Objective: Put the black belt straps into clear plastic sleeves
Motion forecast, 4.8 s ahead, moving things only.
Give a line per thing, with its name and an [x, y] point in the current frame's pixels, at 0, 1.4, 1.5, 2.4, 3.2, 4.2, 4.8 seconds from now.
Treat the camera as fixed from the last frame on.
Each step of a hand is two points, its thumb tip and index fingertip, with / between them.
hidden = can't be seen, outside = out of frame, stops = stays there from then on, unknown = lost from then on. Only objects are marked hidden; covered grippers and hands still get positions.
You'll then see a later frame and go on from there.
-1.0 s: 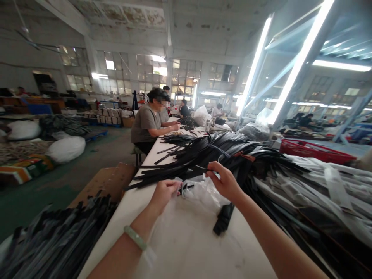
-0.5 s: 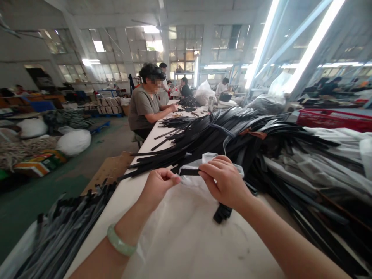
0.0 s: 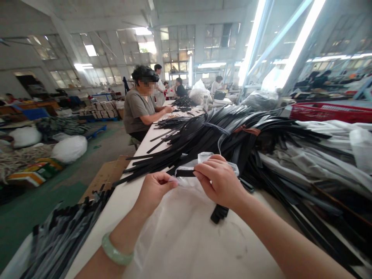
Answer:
black belt strap: [186, 172] [190, 188] [186, 190] [178, 203] [181, 201] [181, 205] hidden
clear plastic sleeve: [150, 229] [169, 218] [165, 219] [153, 224] [159, 219] hidden hidden
left hand: [180, 183]/[177, 184] [188, 194]/[186, 206] [186, 196]/[183, 206] [167, 211]/[166, 226] [172, 204]/[173, 218] [176, 215]/[175, 209] unknown
right hand: [197, 173]/[195, 178] [201, 175]/[204, 179] [197, 180]/[201, 183] [192, 192]/[197, 192] [193, 188]/[198, 189] [181, 208]/[185, 212] [190, 186]/[185, 172]

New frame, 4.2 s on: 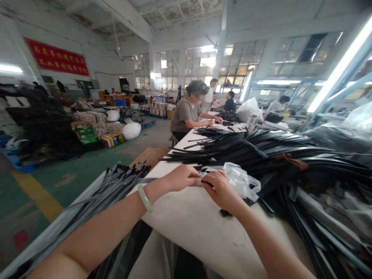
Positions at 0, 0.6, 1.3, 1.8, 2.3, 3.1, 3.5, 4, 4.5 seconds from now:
black belt strap: [202, 181] [29, 230] hidden hidden hidden hidden hidden hidden hidden
clear plastic sleeve: [99, 199] [29, 230] hidden hidden hidden hidden hidden hidden hidden
clear plastic sleeve: hidden hidden hidden [156, 159] [132, 178] [186, 176] [203, 178] [197, 192] [200, 206]
left hand: [197, 183]/[197, 182] [66, 177]/[63, 183] [204, 168]/[204, 164] [150, 148]/[151, 154] [154, 160]/[159, 155] [190, 174]/[180, 178] [209, 181]/[202, 185] [207, 191]/[202, 195] [176, 202]/[176, 198]
right hand: [202, 182]/[203, 186] [212, 175]/[211, 165] [209, 177]/[206, 169] [212, 183]/[211, 177] [209, 177]/[207, 166] [213, 168]/[214, 169] [209, 178]/[208, 172] [212, 170]/[212, 171] [215, 168]/[216, 168]

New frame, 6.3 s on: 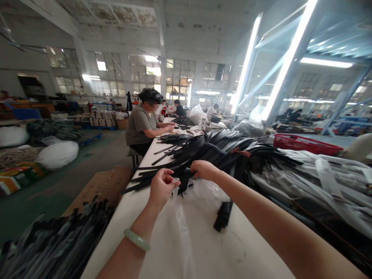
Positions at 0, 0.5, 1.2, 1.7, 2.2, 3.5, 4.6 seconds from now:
clear plastic sleeve: [181, 231] [183, 224] [175, 231] [176, 232] [171, 239] [175, 238] [175, 237]
black belt strap: [185, 179] [185, 177] [187, 179] [190, 184] [185, 200] [185, 219] [189, 212]
left hand: [180, 181]/[173, 173] [179, 181]/[173, 175] [184, 185]/[180, 177] [191, 190]/[186, 184] [194, 193]/[189, 181] [201, 200]/[195, 187] [199, 193]/[200, 206]
right hand: [196, 177]/[193, 173] [196, 167]/[193, 167] [194, 177]/[189, 179] [198, 177]/[197, 181] [190, 187]/[192, 190] [189, 179]/[198, 186] [199, 167]/[209, 175]

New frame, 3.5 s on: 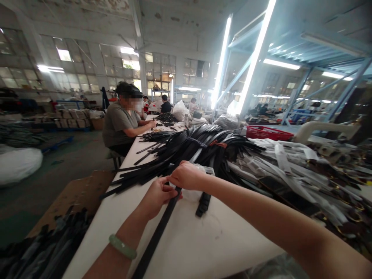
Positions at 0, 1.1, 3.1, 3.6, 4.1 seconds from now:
clear plastic sleeve: [158, 232] [158, 232] [77, 250] hidden hidden
black belt strap: [167, 213] [171, 206] [77, 250] hidden hidden
left hand: [181, 193]/[177, 182] [179, 186]/[181, 199] [102, 235]/[103, 243] outside [142, 191]/[142, 182]
right hand: [170, 175]/[180, 180] [179, 162]/[190, 169] [164, 173]/[164, 170] unknown

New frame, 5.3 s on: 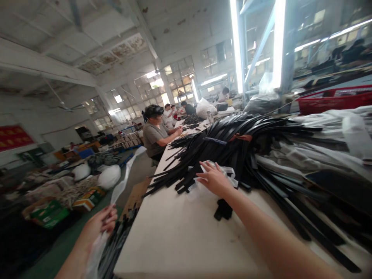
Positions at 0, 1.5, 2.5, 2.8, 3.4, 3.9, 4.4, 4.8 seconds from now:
clear plastic sleeve: [115, 198] [176, 229] [182, 205] [179, 209] [177, 215] stops
right hand: [199, 180]/[196, 176] [178, 209]/[177, 198] [185, 196]/[184, 173] [184, 190]/[181, 173] [184, 172]/[185, 174] [183, 179]/[185, 182] stops

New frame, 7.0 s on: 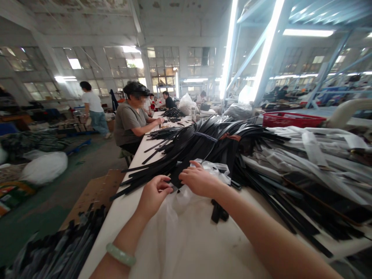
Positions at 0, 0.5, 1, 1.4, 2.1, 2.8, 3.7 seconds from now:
clear plastic sleeve: [164, 229] [167, 233] [167, 229] [167, 232] [158, 235] [170, 241] [165, 250]
black belt strap: [177, 181] [178, 201] [178, 181] [178, 181] [180, 182] [186, 183] [185, 184]
left hand: [172, 189]/[170, 181] [181, 201]/[177, 187] [176, 191]/[173, 179] [174, 189]/[177, 186] [177, 192]/[175, 209] [182, 193]/[181, 211] [184, 193]/[183, 210]
right hand: [184, 183]/[184, 184] [179, 190]/[178, 193] [181, 165]/[183, 172] [171, 176]/[174, 183] [178, 166]/[178, 178] [184, 160]/[180, 174] [192, 152]/[191, 163]

